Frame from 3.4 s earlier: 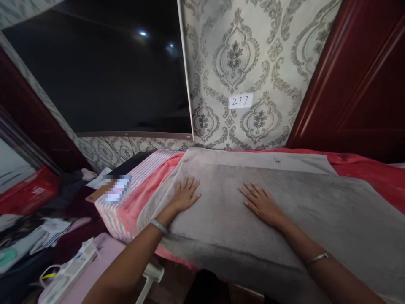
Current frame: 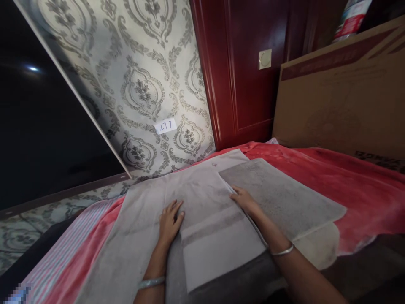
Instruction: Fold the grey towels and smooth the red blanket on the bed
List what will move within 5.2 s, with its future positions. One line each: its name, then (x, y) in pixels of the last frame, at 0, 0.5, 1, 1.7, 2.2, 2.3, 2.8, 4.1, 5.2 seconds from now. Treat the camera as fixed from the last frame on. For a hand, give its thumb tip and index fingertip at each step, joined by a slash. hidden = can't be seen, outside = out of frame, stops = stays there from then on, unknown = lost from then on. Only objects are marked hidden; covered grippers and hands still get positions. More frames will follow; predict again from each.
left hand: (180, 212)/(180, 202) (181, 213)/(180, 202) (183, 212)/(181, 200) (184, 212)/(182, 201) (189, 217)/(188, 201) (192, 220)/(193, 205) (192, 221)/(193, 206) (196, 201)/(193, 192) (189, 196)/(188, 192)
right hand: (230, 198)/(220, 190) (229, 194)/(221, 186) (235, 203)/(229, 190) (241, 208)/(234, 193) (214, 208)/(211, 190) (213, 216)/(209, 198) (202, 197)/(200, 185) (198, 192)/(197, 184) (279, 173)/(280, 171)

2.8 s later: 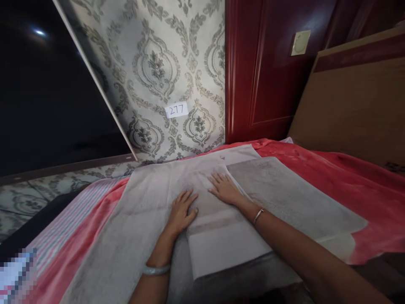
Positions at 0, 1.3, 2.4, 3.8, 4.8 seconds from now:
grey towel with a woven stripe: (244, 209) (244, 209) (239, 205) hidden (227, 218)
left hand: (195, 210)/(197, 195) (201, 191)/(198, 181) (194, 184)/(193, 181) (198, 184)/(201, 178) (210, 188)/(212, 180)
right hand: (208, 188)/(206, 175) (203, 182)/(202, 174) (293, 174)/(293, 172) unknown

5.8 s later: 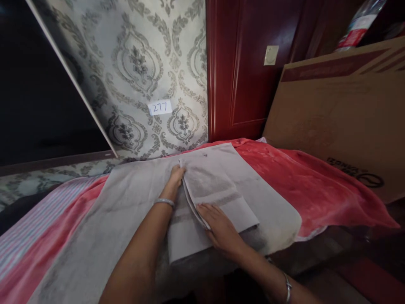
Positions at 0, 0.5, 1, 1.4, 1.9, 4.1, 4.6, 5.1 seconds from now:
grey towel with a woven stripe: (208, 201) (204, 202) (204, 203) (205, 203) (207, 204) (210, 199) (193, 194) (190, 203)
right hand: (210, 234)/(193, 211) (204, 239)/(192, 218) (198, 234)/(188, 217) (194, 237)/(186, 219) (197, 240)/(184, 221) unknown

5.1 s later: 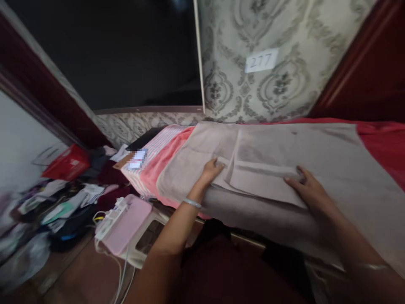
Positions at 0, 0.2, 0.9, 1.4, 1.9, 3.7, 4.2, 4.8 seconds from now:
left hand: (224, 166)/(221, 160) (225, 165)/(222, 159) (229, 173)/(227, 173) (227, 173)/(226, 178) (225, 169)/(227, 173) (246, 139)/(244, 133) (248, 139)/(246, 129) (247, 144)/(244, 136)
right hand: (285, 176)/(295, 167) (288, 175)/(296, 165) (268, 194)/(268, 178) (260, 188)/(257, 179) (243, 187)/(241, 171) (290, 196)/(269, 174) (297, 202)/(278, 178) (296, 202)/(279, 179)

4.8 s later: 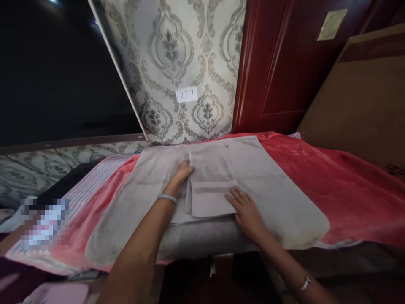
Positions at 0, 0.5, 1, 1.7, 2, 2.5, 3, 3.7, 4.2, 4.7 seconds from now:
left hand: (194, 169)/(191, 160) (190, 191)/(190, 176) (188, 193)/(189, 180) (203, 209)/(201, 191) (203, 211)/(201, 191) (207, 219)/(203, 193) (206, 215)/(204, 193) (197, 229)/(196, 204) (197, 218)/(197, 201) (198, 217)/(197, 200)
right hand: (241, 213)/(225, 196) (239, 214)/(223, 199) (213, 179)/(209, 167) (191, 168)/(190, 161) (190, 161)/(189, 156) (189, 158)/(190, 159) (178, 166)/(173, 160) (175, 165)/(172, 161) (200, 188)/(195, 176) (217, 216)/(210, 198)

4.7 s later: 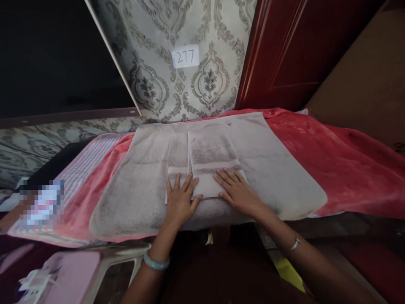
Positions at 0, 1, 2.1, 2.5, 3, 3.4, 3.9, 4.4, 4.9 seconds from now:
left hand: (199, 194)/(198, 179) (167, 201)/(170, 186) (173, 205)/(174, 191) (172, 210)/(174, 192) (170, 208)/(174, 191) (169, 202)/(173, 189) (170, 201)/(173, 186) (169, 201)/(173, 183) (168, 202)/(174, 183)
right hand: (218, 193)/(212, 176) (249, 193)/(245, 178) (248, 197)/(244, 181) unknown

